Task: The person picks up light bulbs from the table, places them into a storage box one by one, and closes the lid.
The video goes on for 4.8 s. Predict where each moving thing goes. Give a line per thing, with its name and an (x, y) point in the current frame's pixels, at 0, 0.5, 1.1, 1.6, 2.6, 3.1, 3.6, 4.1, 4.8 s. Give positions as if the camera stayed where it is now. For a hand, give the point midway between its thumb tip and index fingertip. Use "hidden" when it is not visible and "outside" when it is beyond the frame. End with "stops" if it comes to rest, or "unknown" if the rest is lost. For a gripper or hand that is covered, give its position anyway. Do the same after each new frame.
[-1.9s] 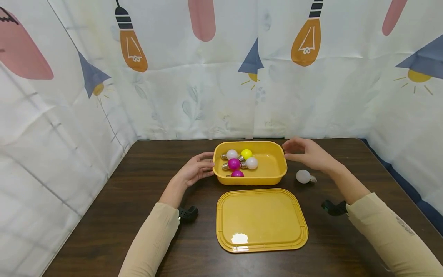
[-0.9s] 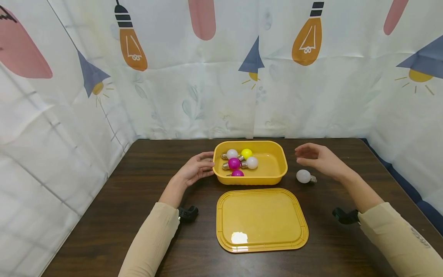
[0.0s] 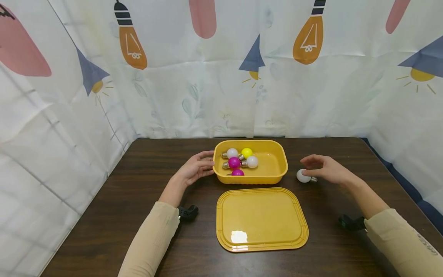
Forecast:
white light bulb: (304, 176) (304, 176) (304, 176) (304, 175) (302, 172) (300, 169) (299, 164) (298, 161) (294, 156)
right hand: (297, 167) (298, 170) (299, 174) (298, 176) (297, 171) (296, 168) (295, 165) (294, 160) (290, 156)

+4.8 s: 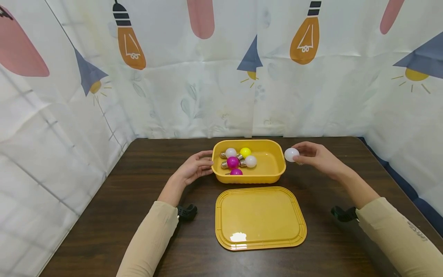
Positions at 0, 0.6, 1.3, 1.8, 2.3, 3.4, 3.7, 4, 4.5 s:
white light bulb: (292, 155) (286, 150) (276, 149) (270, 153) (265, 154) (256, 161) (253, 163) (252, 165) (250, 169)
right hand: (287, 155) (282, 150) (271, 149) (264, 153) (259, 155) (249, 161) (247, 163) (245, 165) (245, 168)

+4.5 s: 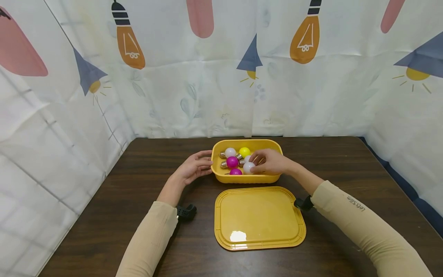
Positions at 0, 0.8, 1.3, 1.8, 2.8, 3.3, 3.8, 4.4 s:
left hand: (206, 157) (205, 157) (204, 158) (199, 163) (202, 188) (204, 199) (208, 201) (211, 200)
right hand: (244, 168) (245, 167) (251, 161) (269, 158) (291, 183) (293, 196) (291, 200) (290, 199)

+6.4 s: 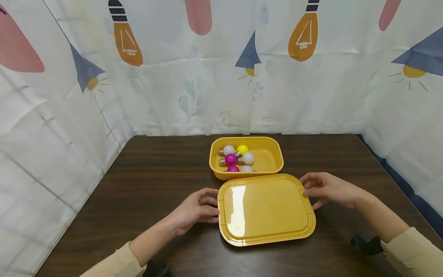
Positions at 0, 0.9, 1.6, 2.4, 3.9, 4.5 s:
yellow plastic lid: (266, 209) (262, 196) (260, 182) (255, 167) (252, 147) (251, 146)
left hand: (213, 203) (211, 192) (209, 179) (205, 163) (203, 145) (203, 143)
right hand: (297, 190) (296, 180) (293, 169) (288, 158) (289, 144) (290, 142)

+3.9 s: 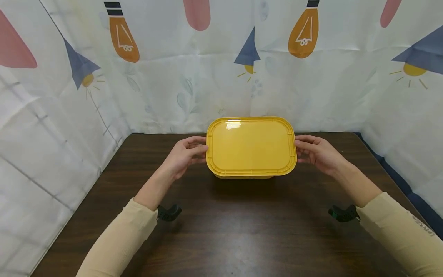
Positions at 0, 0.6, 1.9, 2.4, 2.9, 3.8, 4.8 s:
yellow plastic lid: (251, 146) (251, 145) (250, 136) (252, 139) (254, 145) (251, 151) (247, 153)
left hand: (201, 144) (201, 141) (199, 140) (200, 142) (202, 148) (200, 153) (198, 147)
right hand: (289, 142) (289, 141) (288, 137) (288, 136) (286, 139) (285, 144) (279, 143)

